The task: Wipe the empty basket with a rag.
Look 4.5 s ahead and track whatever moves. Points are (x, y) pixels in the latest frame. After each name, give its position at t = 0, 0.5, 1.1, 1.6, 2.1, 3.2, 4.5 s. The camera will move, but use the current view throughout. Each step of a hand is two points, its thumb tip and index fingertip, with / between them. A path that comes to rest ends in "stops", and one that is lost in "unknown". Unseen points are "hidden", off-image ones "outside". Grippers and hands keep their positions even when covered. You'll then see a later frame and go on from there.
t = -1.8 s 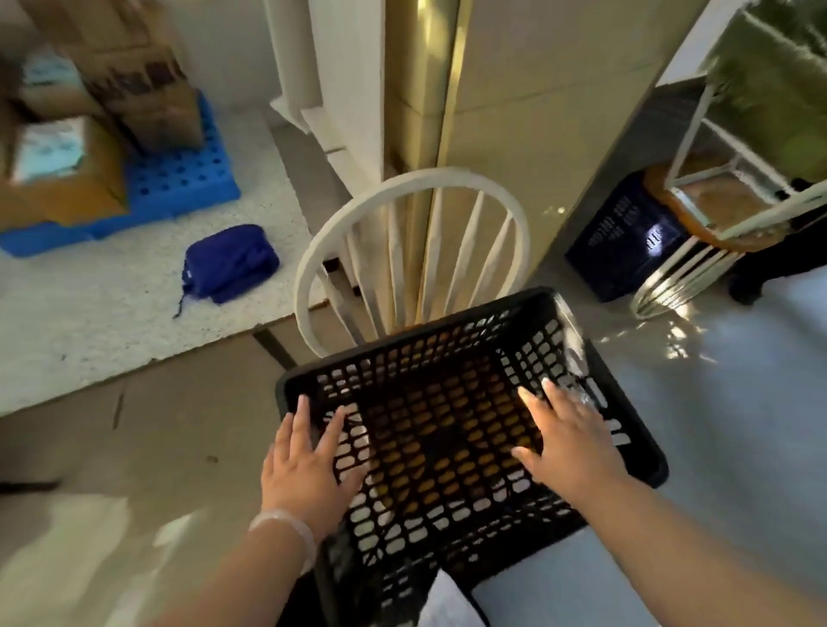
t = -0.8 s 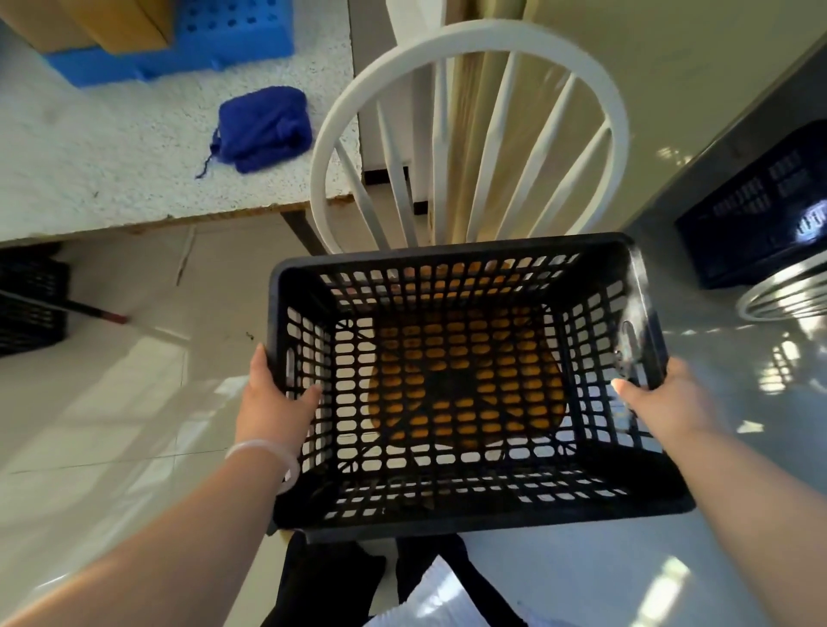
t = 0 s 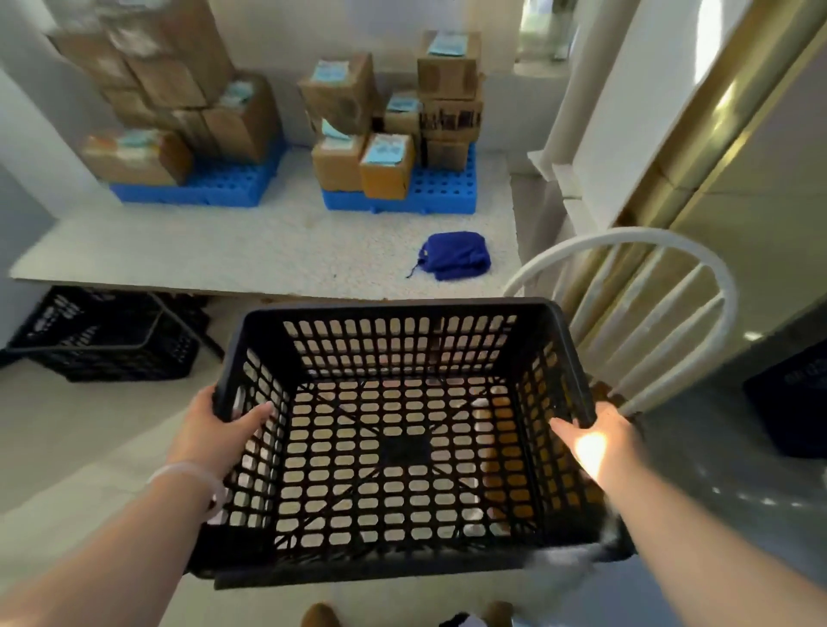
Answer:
black plastic basket: (406, 442) (195, 363) (187, 255) (207, 221) (213, 213) (229, 204) (229, 204)
dark blue rag: (454, 255) (454, 255) (454, 255) (454, 255) (454, 255) (453, 239) (146, 118)
left hand: (272, 404)/(233, 387) (4, 321)/outside (31, 194)/outside (91, 160)/(62, 140) (115, 159)/(88, 123) (295, 182)/(289, 157) (167, 135)/(163, 116)
right hand: (547, 415)/(574, 422) (341, 300)/(350, 302) (284, 174)/(308, 187) (292, 165)/(331, 139) (274, 168)/(331, 136) (412, 252)/(439, 233) (154, 122)/(147, 94)

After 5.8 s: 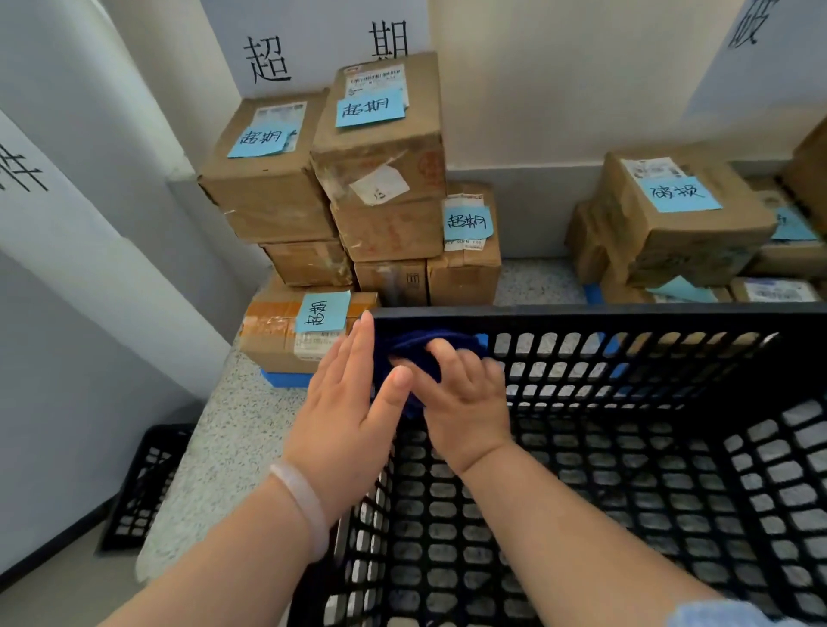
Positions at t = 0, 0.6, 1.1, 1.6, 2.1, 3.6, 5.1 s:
dark blue rag: (429, 358) (573, 376) (691, 386) (702, 366) (591, 357) (655, 384) (439, 408)
left hand: (398, 371)/(365, 305) (411, 366)/(373, 311) (405, 371)/(383, 311) (415, 375)/(391, 311) (442, 377)/(408, 306) (434, 372)/(399, 302) (427, 382)/(387, 305)
right hand: (426, 401)/(400, 356) (613, 420)/(597, 350) (732, 391)/(775, 351) (682, 335)/(758, 362) (547, 351)/(606, 352) (666, 379)/(706, 385) (444, 401)/(464, 391)

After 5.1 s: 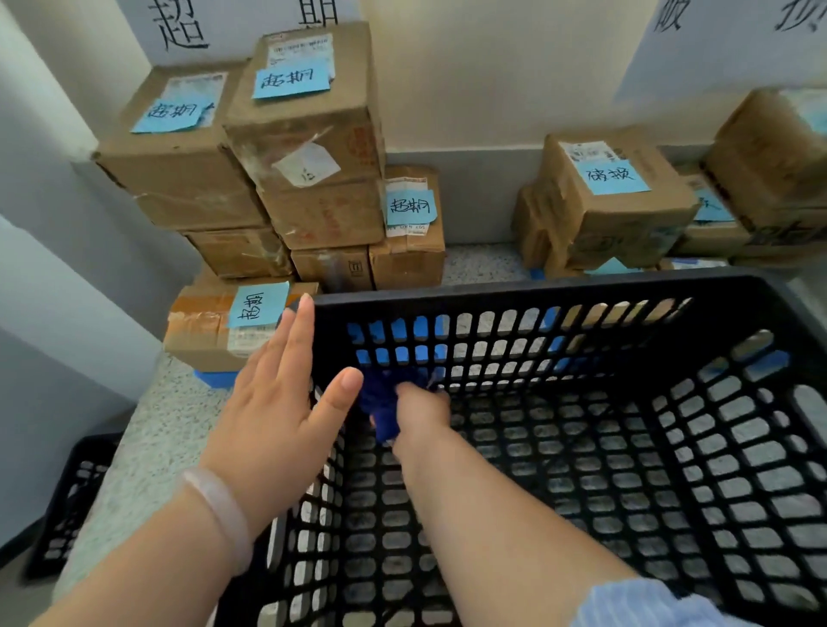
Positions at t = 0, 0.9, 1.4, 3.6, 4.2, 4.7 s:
dark blue rag: (385, 399) (611, 375) (393, 401) (311, 541) (308, 445) outside
right hand: (391, 392)/(412, 381) (593, 373)/(649, 378) (396, 408)/(415, 381) (313, 546)/(293, 524) (318, 481)/(300, 448) outside

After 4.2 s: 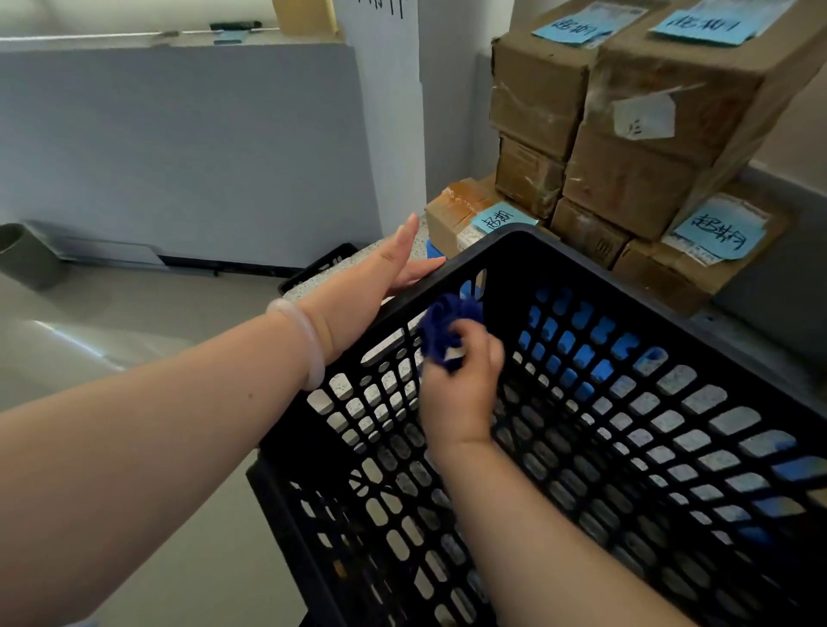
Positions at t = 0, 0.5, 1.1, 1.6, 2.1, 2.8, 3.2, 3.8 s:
dark blue rag: (447, 326) (341, 426) (483, 331) (408, 386) (441, 366) (380, 416) (408, 406) (419, 405)
right hand: (432, 354)/(441, 322) (343, 470)/(316, 445) (490, 334)/(515, 314) (397, 402)/(412, 370) (442, 345)/(461, 334) (357, 435)/(369, 407) (405, 414)/(413, 384) (399, 420)/(412, 394)

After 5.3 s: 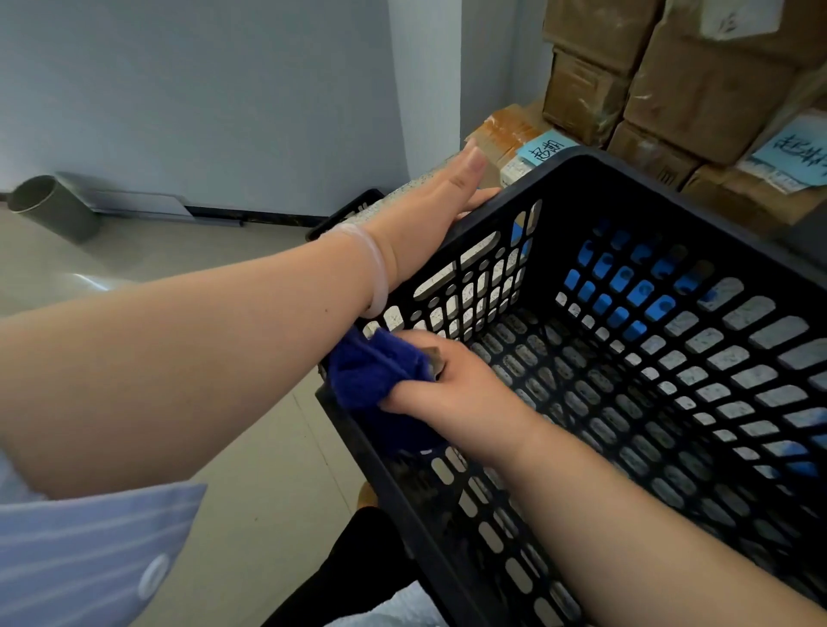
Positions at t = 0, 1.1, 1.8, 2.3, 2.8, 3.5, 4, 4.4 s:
dark blue rag: (379, 381) (474, 411) (742, 508) outside outside outside outside outside
left hand: (477, 140)/(491, 135) (521, 253)/(526, 189) (757, 515)/(809, 468) outside outside outside outside outside
right hand: (374, 399)/(370, 384) (483, 416)/(488, 361) outside outside outside outside outside outside

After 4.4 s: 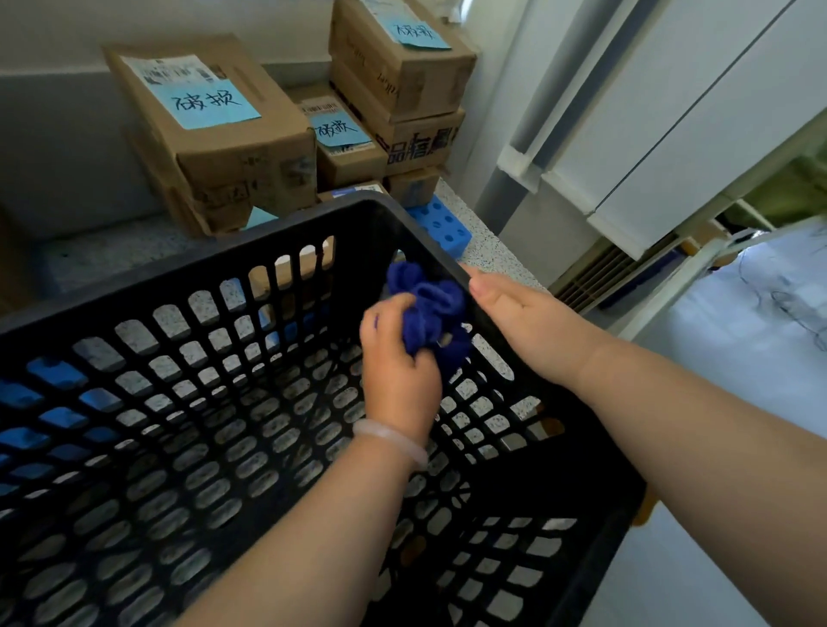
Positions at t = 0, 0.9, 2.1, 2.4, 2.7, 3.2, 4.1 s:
dark blue rag: (430, 314) (376, 295) (388, 307) (457, 384) (539, 459) (373, 307) (572, 436)
left hand: (415, 341)/(417, 297) (355, 287)/(343, 265) (405, 333)/(402, 316) (479, 408)/(478, 394) (534, 497)/(554, 462) (380, 323)/(376, 295) (577, 478)/(586, 443)
right hand: (472, 277)/(453, 265) (461, 293)/(441, 239) (461, 288)/(439, 240) (458, 287)/(436, 241) (464, 288)/(441, 243) (464, 287)/(441, 239) (469, 279)/(442, 245)

